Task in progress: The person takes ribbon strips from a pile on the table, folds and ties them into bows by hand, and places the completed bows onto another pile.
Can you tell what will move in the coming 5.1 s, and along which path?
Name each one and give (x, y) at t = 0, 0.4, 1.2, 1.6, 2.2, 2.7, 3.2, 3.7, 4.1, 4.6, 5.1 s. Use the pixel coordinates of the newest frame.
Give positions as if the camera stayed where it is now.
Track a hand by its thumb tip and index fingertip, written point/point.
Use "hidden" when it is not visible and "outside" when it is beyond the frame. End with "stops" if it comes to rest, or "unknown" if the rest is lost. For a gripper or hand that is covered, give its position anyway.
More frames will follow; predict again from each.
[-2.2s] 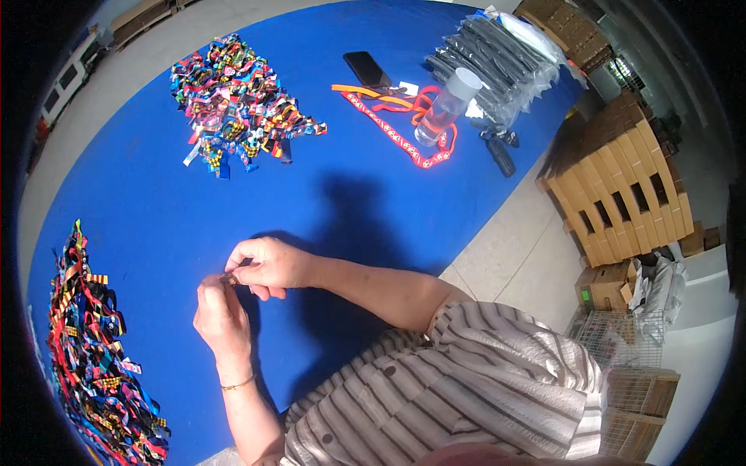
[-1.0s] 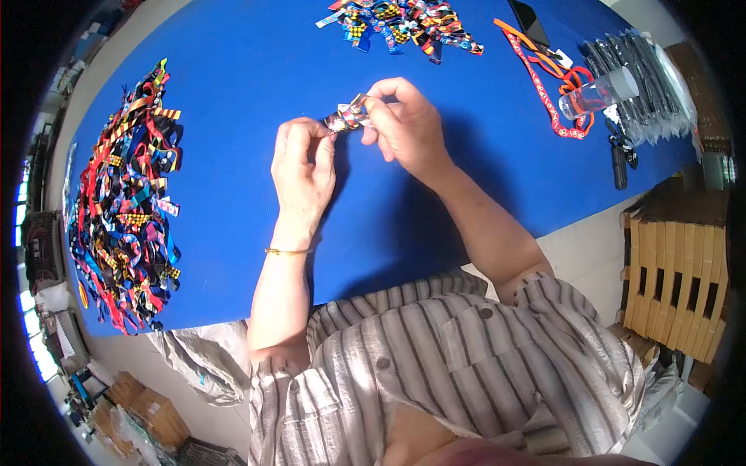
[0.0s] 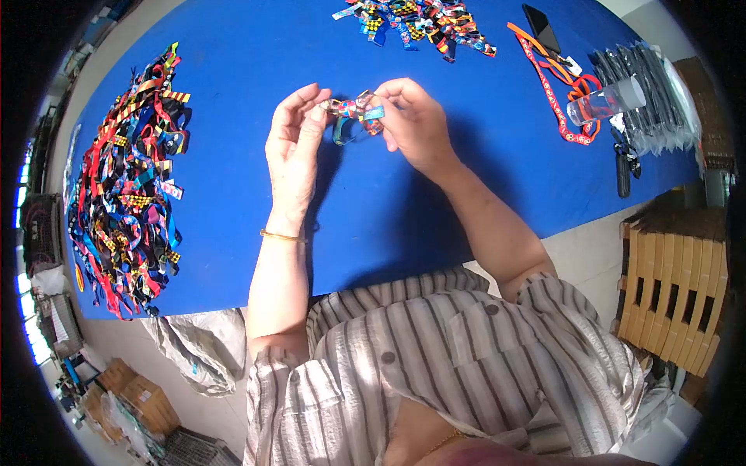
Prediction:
red, brown and teal patterned ribbon: (353, 112) (349, 122) (349, 128) (349, 131) (348, 126) (346, 121) (352, 125) (355, 119) (357, 112) (343, 119) (336, 121)
left hand: (318, 107)/(316, 86) (344, 118)/(333, 95) (337, 118)/(335, 101) (340, 122)/(340, 106) (340, 120)/(330, 103) (333, 116)/(321, 103) (344, 121)/(336, 106) (330, 116)/(332, 117) (324, 112)/(330, 112) (327, 113)/(332, 115) (323, 113)/(309, 121)
right hand: (375, 104)/(375, 101) (365, 111)/(368, 111) (364, 120)/(359, 116) (369, 116)/(368, 114) (371, 105)/(378, 105) (361, 129)/(371, 136) (363, 113)/(362, 120) (372, 102)/(371, 111) (376, 94)/(376, 106) (357, 123)/(362, 120) (370, 129)/(364, 116)

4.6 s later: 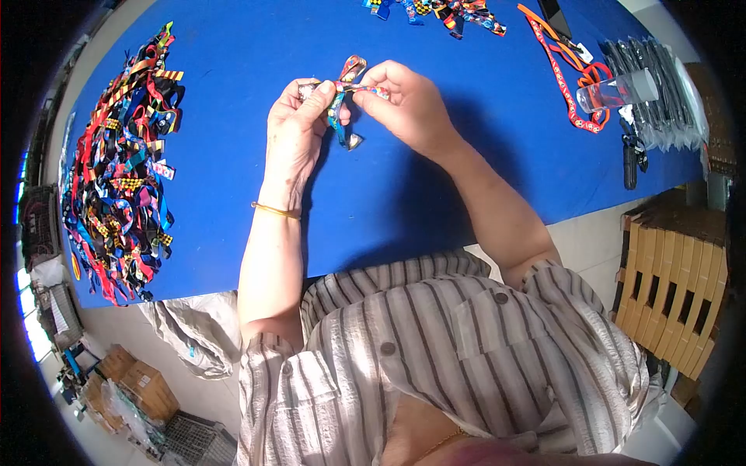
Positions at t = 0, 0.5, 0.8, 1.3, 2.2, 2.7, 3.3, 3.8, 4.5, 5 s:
red, brown and teal patterned ribbon: (343, 91) (335, 93) (354, 105) (362, 102) (353, 93) (364, 102) (381, 115) (356, 95) (358, 109) (371, 109)
left hand: (325, 85)/(330, 87) (321, 85)/(306, 93) (349, 96)/(333, 102) (353, 99)/(343, 96) (337, 89)/(346, 92) (351, 96)/(358, 101) (371, 108)/(375, 112) (342, 98)/(354, 96) (310, 98)/(304, 103) (349, 122)/(364, 100)
right hand: (358, 96)/(363, 93) (372, 102)/(366, 88) (365, 90)/(363, 92) (368, 78)/(371, 92) (390, 62)/(386, 58) (374, 77)/(369, 78) (368, 88)/(369, 93) (369, 91)/(377, 98) (397, 85)/(410, 103) (384, 97)/(396, 98)

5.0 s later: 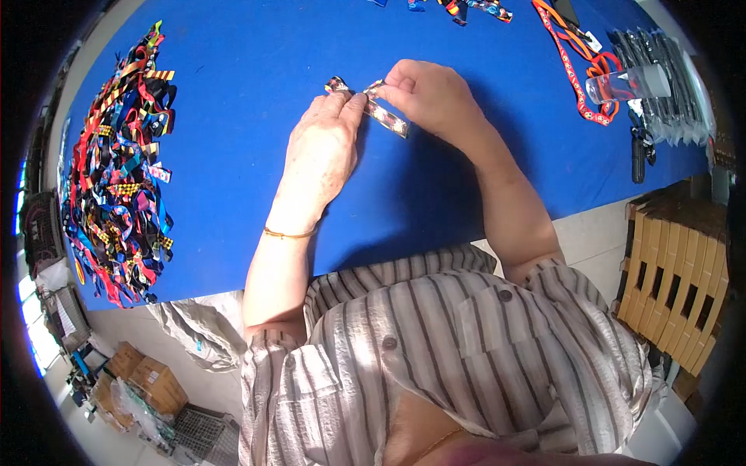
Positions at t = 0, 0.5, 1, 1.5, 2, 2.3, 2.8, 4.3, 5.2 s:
red, brown and teal patterned ribbon: (369, 103) (365, 102) (368, 106) (374, 107) (371, 101) (376, 96) (376, 96) (363, 98) (339, 96)
left hand: (347, 118)/(362, 94) (356, 134)/(361, 97) (356, 133)/(361, 97) (359, 133)/(363, 98) (361, 128)/(360, 94) (360, 126)/(365, 90) (363, 128)/(362, 91) (341, 104)/(332, 84) (337, 104)/(333, 100)
right hand: (384, 90)/(396, 90) (383, 72)/(392, 72) (350, 82)/(355, 76) (352, 80)/(356, 72) (376, 84)/(387, 76) (379, 81)/(388, 77) (380, 75)/(387, 68) (368, 92)/(374, 86) (357, 98)/(355, 85)

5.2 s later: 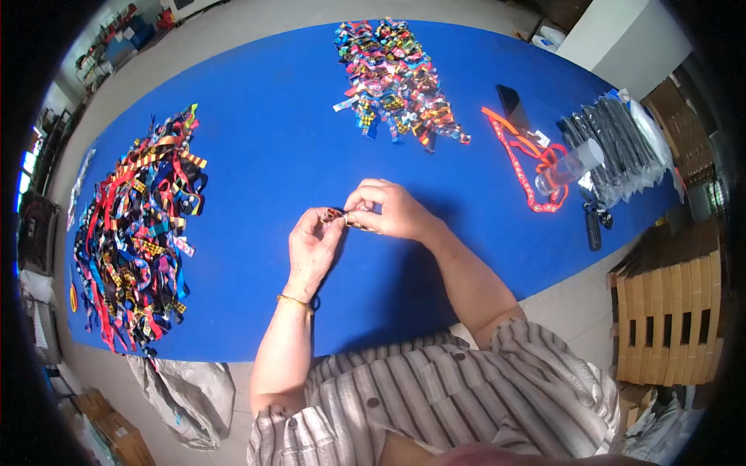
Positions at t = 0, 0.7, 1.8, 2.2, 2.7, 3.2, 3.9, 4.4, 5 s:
red, brown and teal patterned ribbon: (343, 217) (346, 223) (359, 192) (374, 143) (381, 126) (384, 122) (378, 123) hidden hidden
right hand: (354, 218)/(352, 208) (351, 216)/(353, 213) (377, 181)/(378, 176) (389, 134)/(391, 130) (390, 119)/(394, 115) (391, 115)/(395, 110) (349, 174)/(350, 172) (333, 200)/(332, 198) (334, 202)/(333, 199)

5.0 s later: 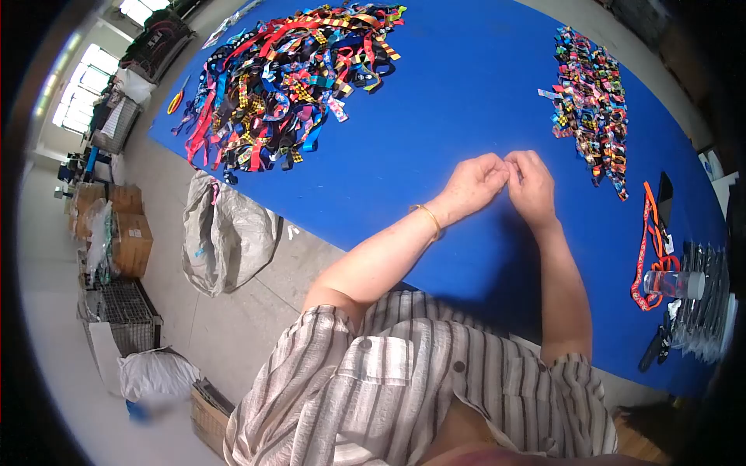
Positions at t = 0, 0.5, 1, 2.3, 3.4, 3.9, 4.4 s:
left hand: (508, 172)/(504, 179) (508, 174)/(503, 180) (508, 174)/(502, 180) (498, 166)/(497, 169) (344, 106)/(343, 112) (311, 100)/(312, 108) (300, 100)/(301, 106)

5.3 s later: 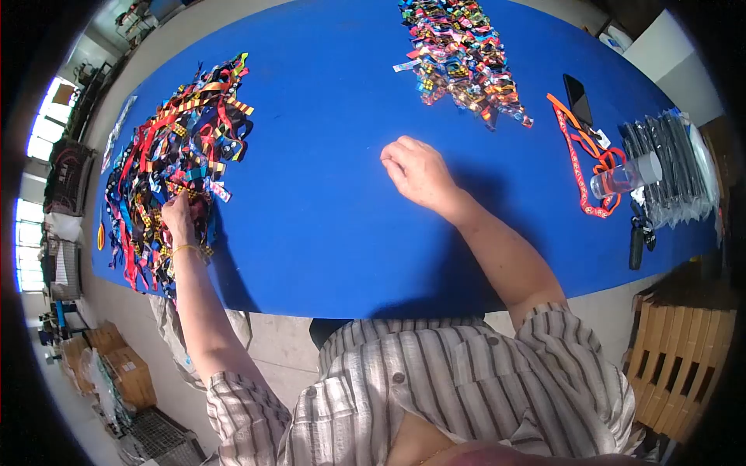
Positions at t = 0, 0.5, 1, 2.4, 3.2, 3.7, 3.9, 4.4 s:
blue and yellow patterned ribbon: hidden hidden (202, 180) (321, 183) (371, 156) (390, 181) (379, 170) (395, 126)
left hand: (184, 187)/(188, 199) (184, 192)/(188, 200) (189, 172)/(196, 175) (395, 193)/(396, 198) (346, 174)/(352, 164) (348, 167)/(361, 141) (372, 168)/(380, 144) (379, 161)/(378, 158)
right hand: (389, 160)/(391, 160) (387, 162)/(387, 160) (385, 161)/(386, 160) (376, 179)/(380, 188) (419, 147)/(416, 157) (402, 165)/(393, 153) (386, 178)/(384, 172) (416, 125)/(390, 132)

